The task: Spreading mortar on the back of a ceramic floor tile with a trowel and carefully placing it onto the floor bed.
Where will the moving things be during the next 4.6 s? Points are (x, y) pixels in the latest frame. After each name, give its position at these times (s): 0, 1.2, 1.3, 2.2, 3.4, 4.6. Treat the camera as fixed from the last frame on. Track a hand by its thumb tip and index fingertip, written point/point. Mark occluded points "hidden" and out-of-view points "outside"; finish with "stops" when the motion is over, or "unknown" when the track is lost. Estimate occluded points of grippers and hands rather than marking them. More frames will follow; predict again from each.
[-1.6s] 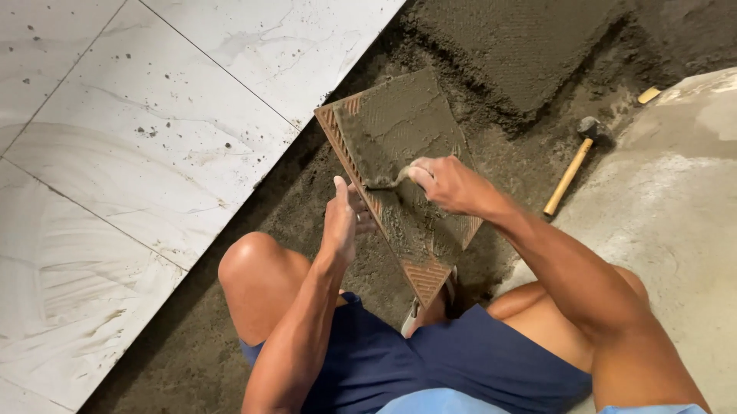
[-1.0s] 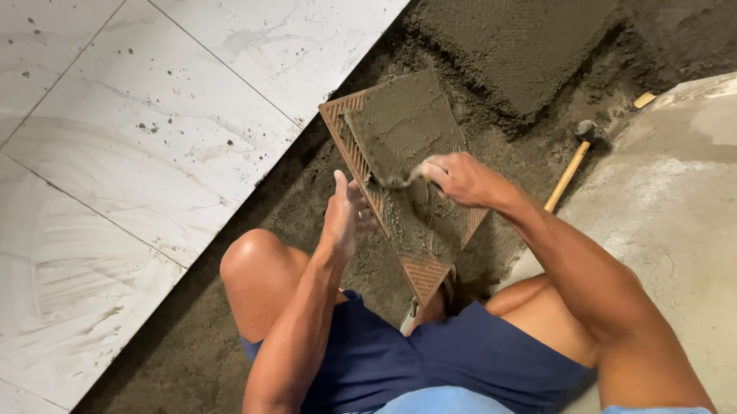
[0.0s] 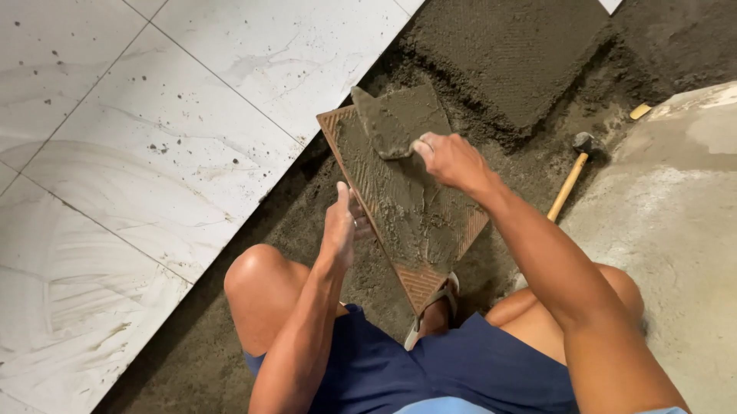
trowel with yellow and black handle: (389, 138) (396, 127) (396, 125) (436, 117) (395, 139) (461, 170)
left hand: (344, 179)/(356, 191) (367, 195)/(361, 182) (368, 197)/(361, 184) (370, 192)/(361, 187) (355, 183)/(359, 192) (327, 178)/(364, 188)
right hand: (415, 151)/(419, 149) (405, 172)/(420, 161) (403, 170)/(417, 161) (453, 140)/(468, 139) (421, 135)/(430, 140) (480, 168)/(490, 175)

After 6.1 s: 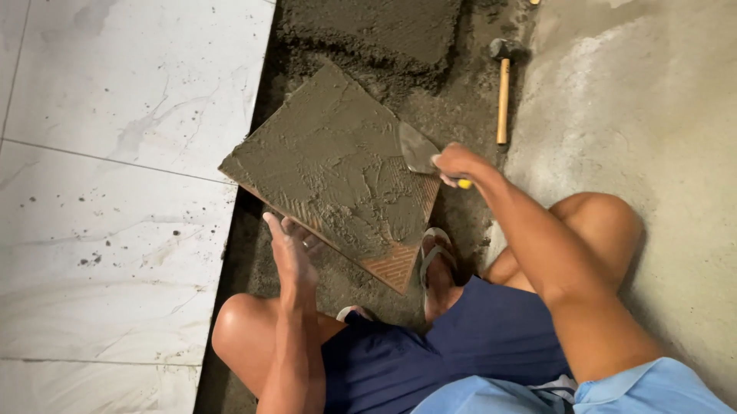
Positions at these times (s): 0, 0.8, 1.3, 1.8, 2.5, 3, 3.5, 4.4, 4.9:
mortar-coated ceramic tile: (337, 173) (339, 165) (339, 165) (341, 162) (384, 133) (394, 121) (392, 123) (401, 122) (392, 121)
trowel with yellow and black handle: (423, 159) (440, 186) (442, 193) (474, 207) (574, 161) (473, 158) (481, 207) (484, 180) (487, 193)
left hand: (266, 218)/(295, 215) (267, 211)/(291, 216) (285, 213)/(297, 212) (292, 205)/(295, 205) (339, 166)/(356, 206) (386, 154)/(387, 175) (378, 158)/(376, 164) (375, 168)/(367, 148) (362, 173)/(357, 152)
right hand: (433, 164)/(445, 181) (450, 202)/(456, 213) (454, 196)/(455, 212) (507, 209)/(506, 224) (588, 166)/(583, 190) (496, 165)/(491, 172) (503, 208)/(496, 215) (505, 179)/(505, 192) (514, 188)/(520, 203)

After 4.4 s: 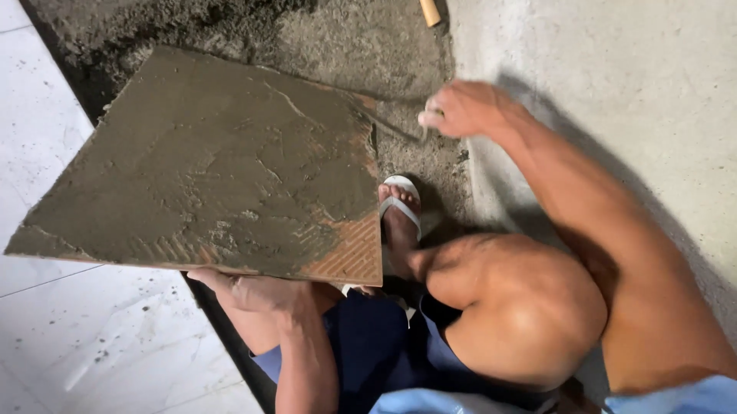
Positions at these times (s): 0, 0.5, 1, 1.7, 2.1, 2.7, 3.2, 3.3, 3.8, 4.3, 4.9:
mortar-coated ceramic tile: (219, 168) (209, 170) (214, 172) (221, 177) (218, 181) (214, 177) (204, 186) (205, 188) (186, 213) (193, 217) (199, 212)
trowel with yellow and black handle: (403, 129) (399, 162) (388, 118) (376, 111) (360, 122) (346, 110) (376, 186) (385, 160) (358, 202) (331, 131) (331, 127)
left hand: (195, 274)/(202, 218) (191, 278)/(197, 225) (196, 288)/(196, 242) (198, 291)/(200, 252) (197, 295)/(199, 257) (198, 292)/(200, 255) (205, 270)/(195, 238) (204, 267)/(191, 237) (179, 291)/(164, 271) (188, 297)/(179, 269) (195, 300)/(194, 264)
right hand: (426, 118)/(437, 128) (427, 145)/(447, 154) (409, 102)/(418, 102) (397, 96)/(413, 98) (380, 111)/(392, 99) (366, 96)/(390, 104) (398, 171)/(420, 167) (397, 144)/(424, 144) (379, 191)/(398, 176) (352, 132)/(371, 116) (342, 106)/(365, 95)

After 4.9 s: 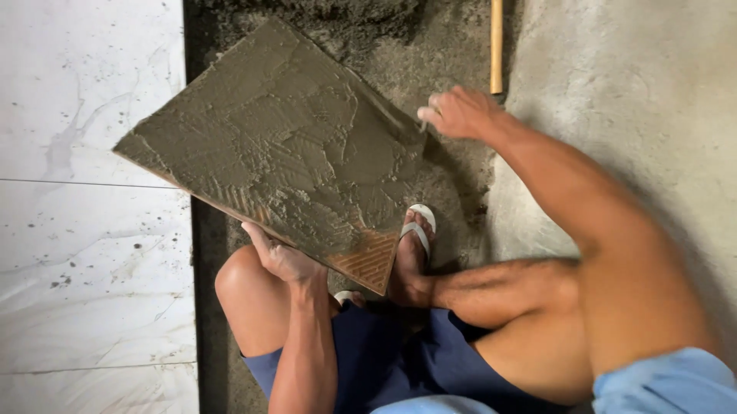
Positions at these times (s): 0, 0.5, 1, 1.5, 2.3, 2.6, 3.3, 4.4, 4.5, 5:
mortar-coated ceramic tile: (286, 152) (283, 154) (271, 165) (267, 169) (268, 162) (268, 157) (276, 152) (284, 143) (283, 147) (283, 136)
trowel with yellow and black handle: (403, 133) (380, 143) (389, 260) (425, 237) (417, 215) (412, 263) (426, 198) (444, 155) (435, 164) (444, 182)
left hand: (251, 228)/(253, 198) (244, 233)/(251, 205) (241, 218)/(251, 188) (242, 219)/(247, 194) (245, 214)/(249, 186) (241, 216)/(257, 187) (245, 204)/(248, 184) (243, 207)/(260, 181) (242, 210)/(260, 184) (244, 207)/(252, 183)
right hand: (424, 118)/(441, 118) (399, 136)/(418, 134) (399, 295)/(428, 258) (446, 233)/(475, 242) (438, 215)/(462, 212) (435, 260)/(462, 256) (451, 192)/(463, 179) (464, 158)/(480, 166) (454, 168)/(469, 176) (462, 194)/(476, 193)

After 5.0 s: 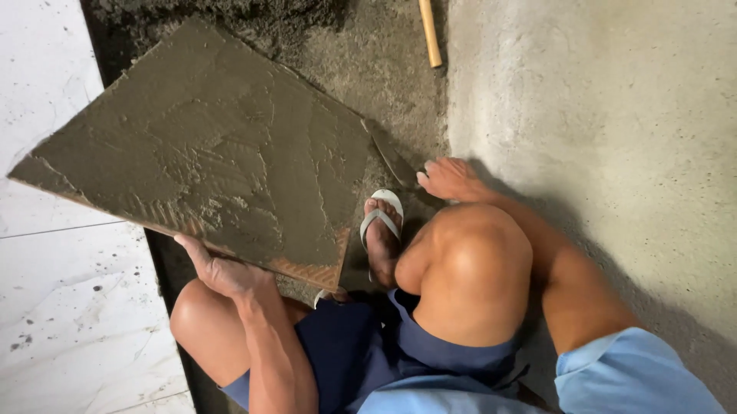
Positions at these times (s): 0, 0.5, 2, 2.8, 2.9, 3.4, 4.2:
mortar-coated ceramic tile: (211, 155) (211, 156) (216, 151) (221, 148) (220, 151) (217, 157) (193, 186)
trowel with yellow and black handle: (398, 167) (394, 150) (371, 178) (347, 128) (347, 142) (319, 169) (252, 197)
left hand: (183, 236)/(189, 209) (187, 229)/(182, 209) (178, 235)/(186, 207) (183, 235)/(186, 209) (178, 233)/(186, 209) (178, 231)/(167, 214) (162, 239)/(183, 210)
right hand: (417, 175)/(431, 171) (411, 141)/(434, 154) (386, 172)/(408, 173) (362, 128)/(388, 131) (366, 140)/(388, 141) (338, 171)/(363, 165) (279, 193)/(304, 176)

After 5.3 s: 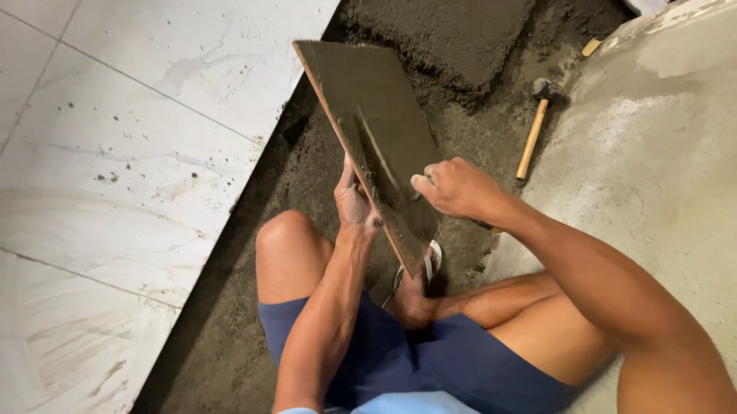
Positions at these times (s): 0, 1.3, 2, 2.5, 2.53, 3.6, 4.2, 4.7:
mortar-coated ceramic tile: (378, 140) (405, 133) (413, 130) (407, 122) (406, 123) (395, 123) stops
trowel with yellow and black handle: (394, 182) (426, 245) (449, 246) (454, 277) (461, 260) (434, 227) (454, 246) (440, 279)
left hand: (354, 146)/(374, 147) (376, 144)/(383, 145) (394, 139)/(373, 127) (388, 139)/(375, 128) (388, 139)/(375, 129) (377, 144)/(375, 130) (378, 144)/(382, 132) (379, 144)/(384, 130)
right hand: (415, 178)/(434, 192) (454, 252)/(467, 258) (472, 255)/(494, 266) (485, 294)/(502, 300) (489, 276)/(506, 286) (458, 237)/(472, 253) (477, 248)/(489, 270) (465, 287)/(471, 307)

